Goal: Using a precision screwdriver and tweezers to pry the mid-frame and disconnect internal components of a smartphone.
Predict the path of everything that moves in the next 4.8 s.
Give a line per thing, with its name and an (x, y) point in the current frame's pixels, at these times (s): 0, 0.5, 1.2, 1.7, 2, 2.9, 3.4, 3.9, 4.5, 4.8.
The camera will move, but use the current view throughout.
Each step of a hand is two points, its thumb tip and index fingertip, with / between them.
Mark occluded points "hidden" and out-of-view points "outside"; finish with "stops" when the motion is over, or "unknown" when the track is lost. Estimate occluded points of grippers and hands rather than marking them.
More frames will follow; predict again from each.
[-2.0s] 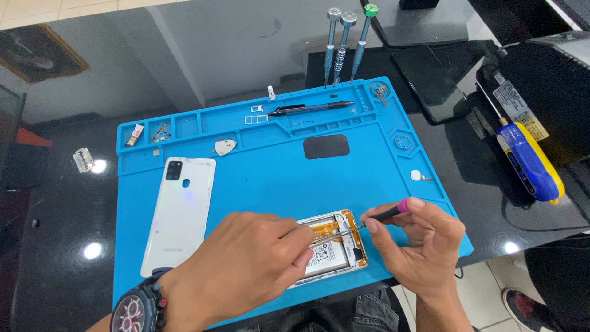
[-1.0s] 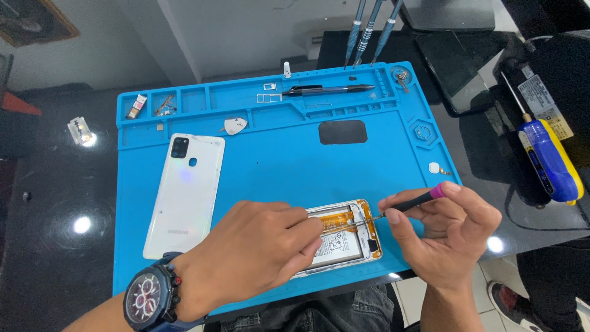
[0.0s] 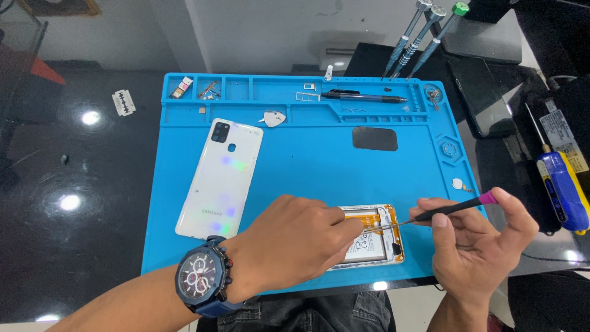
metal tweezers: (365, 231) (364, 230) (360, 230) (353, 231) stops
left hand: (354, 245)/(338, 238) (353, 249)/(339, 238) (347, 246)/(335, 235) (346, 243)/(337, 230) (347, 242)/(333, 232) (348, 245)/(336, 231) (345, 241)/(333, 230) (343, 243)/(333, 228) (346, 242)/(330, 229) (347, 243)/(335, 229)
right hand: (442, 213)/(487, 196) (439, 212)/(486, 194) (423, 226)/(486, 211) (434, 217)/(485, 196) (426, 219)/(479, 197) (442, 214)/(488, 195) (437, 214)/(490, 190) (431, 221)/(487, 196) (426, 222)/(489, 201) (435, 222)/(486, 197)

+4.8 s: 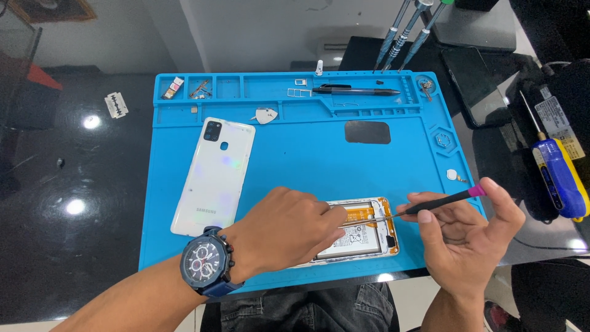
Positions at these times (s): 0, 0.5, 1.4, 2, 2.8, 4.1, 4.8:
black precision screwdriver with magenta cap: (435, 204) (453, 201) (448, 197) (519, 255) (515, 254) (506, 252) (508, 247)
metal tweezers: (347, 224) (343, 223) (337, 208) (359, 201) (428, 196) (480, 126) (366, 136)
left hand: (342, 236)/(329, 223) (339, 232)/(323, 224) (337, 219)/(316, 216) (351, 214)/(329, 209) (402, 192)/(412, 174) (459, 134)/(456, 132) (365, 167)/(363, 146)
right hand: (427, 212)/(476, 185) (445, 204)/(506, 182) (436, 206)/(490, 188) (508, 248)/(588, 272) (503, 251)/(583, 264) (492, 251)/(570, 258) (496, 246)/(569, 251)

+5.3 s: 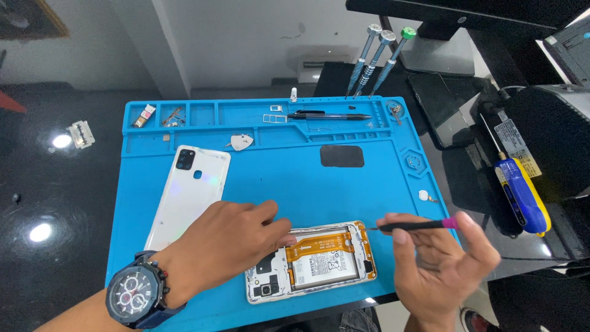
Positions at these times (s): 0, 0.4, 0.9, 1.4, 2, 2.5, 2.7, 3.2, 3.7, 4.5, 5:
black precision screwdriver with magenta cap: (411, 225) (384, 220) (382, 211) (369, 219) (373, 213) (381, 214) (382, 213) (385, 218) (378, 211) stops
left hand: (289, 251)/(277, 234) (296, 249)/(279, 238) (301, 250)/(283, 239) (303, 250)/(285, 238) (301, 246)/(280, 240) (299, 245)/(286, 236) (300, 248)/(287, 236) (303, 251)/(291, 236) (303, 254)/(293, 235) (304, 252)/(298, 235) (299, 247)/(300, 238)
right hand: (402, 231)/(453, 223) (376, 231)/(416, 217) (375, 222)/(407, 198) (364, 231)/(374, 206) (358, 225)/(391, 198) (373, 222)/(407, 199) (379, 224)/(409, 194) (382, 225)/(412, 204) (364, 222)/(401, 194) (374, 228)/(404, 189) (378, 222)/(407, 194)

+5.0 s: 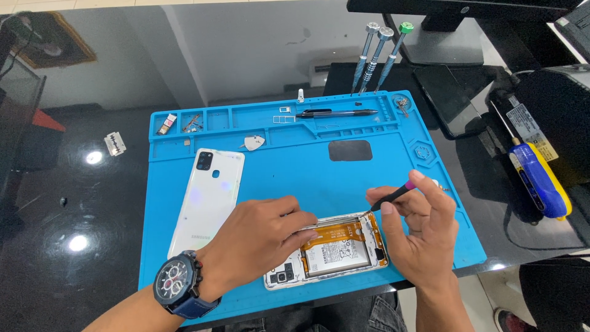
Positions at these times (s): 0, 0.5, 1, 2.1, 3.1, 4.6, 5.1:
left hand: (313, 234)/(313, 226) (312, 235)/(315, 223) (312, 234)/(316, 224) (312, 236)/(315, 226) (316, 232)/(317, 213) (312, 223)/(322, 211) (310, 229)/(318, 219)
right hand: (387, 208)/(413, 178) (377, 214)/(409, 180) stops

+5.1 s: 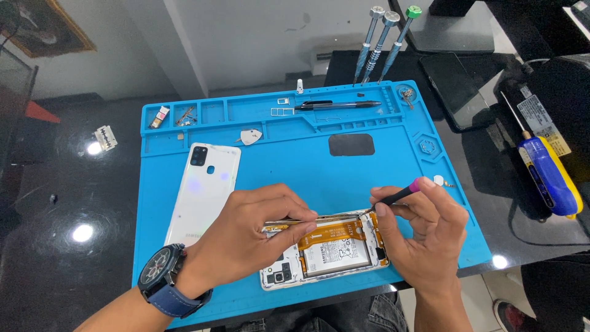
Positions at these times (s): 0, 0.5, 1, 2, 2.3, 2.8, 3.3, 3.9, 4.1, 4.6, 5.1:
metal tweezers: (311, 220) (311, 225) (310, 224) (313, 229) (314, 229) (314, 231) (318, 229) (321, 228) (319, 226) (318, 219) (315, 218)
left hand: (309, 232)/(317, 220) (306, 236)/(317, 222) (305, 237)/(314, 225) (308, 240)/(302, 236) (307, 239)/(300, 238) (305, 243)/(301, 243) (306, 247)/(298, 244) (311, 253)/(305, 243) (307, 242)/(299, 239) (307, 245)/(299, 223) (303, 230)/(294, 219)
right hand: (382, 212)/(421, 183) (378, 212)/(416, 188) (382, 213)/(418, 193) (389, 211)/(421, 187) (393, 210)/(423, 195) (382, 210)/(422, 191) (385, 214)/(423, 191) (383, 211)/(419, 187) (389, 212)/(422, 184) (384, 211)/(425, 188) (392, 213)/(425, 183)

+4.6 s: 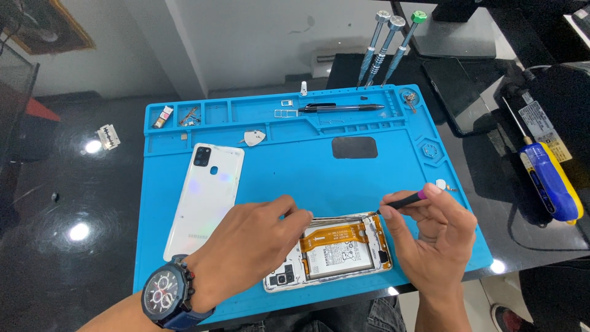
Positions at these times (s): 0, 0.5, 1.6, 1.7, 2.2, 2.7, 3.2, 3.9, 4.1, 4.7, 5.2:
left hand: (309, 247)/(302, 225) (306, 232)/(297, 220) (306, 224)/(296, 222) (306, 223)/(295, 222) (307, 223)/(298, 221) (306, 222)/(299, 220) (307, 224)/(299, 221) stops
right hand: (387, 214)/(429, 192) (395, 216)/(429, 187) (389, 215)/(433, 185) (393, 214)/(433, 186) (394, 216)/(433, 186) (392, 212)/(434, 191) (389, 215)/(424, 186) (377, 216)/(421, 186) (389, 215)/(421, 180) (381, 212)/(411, 180) (382, 217)/(421, 182)

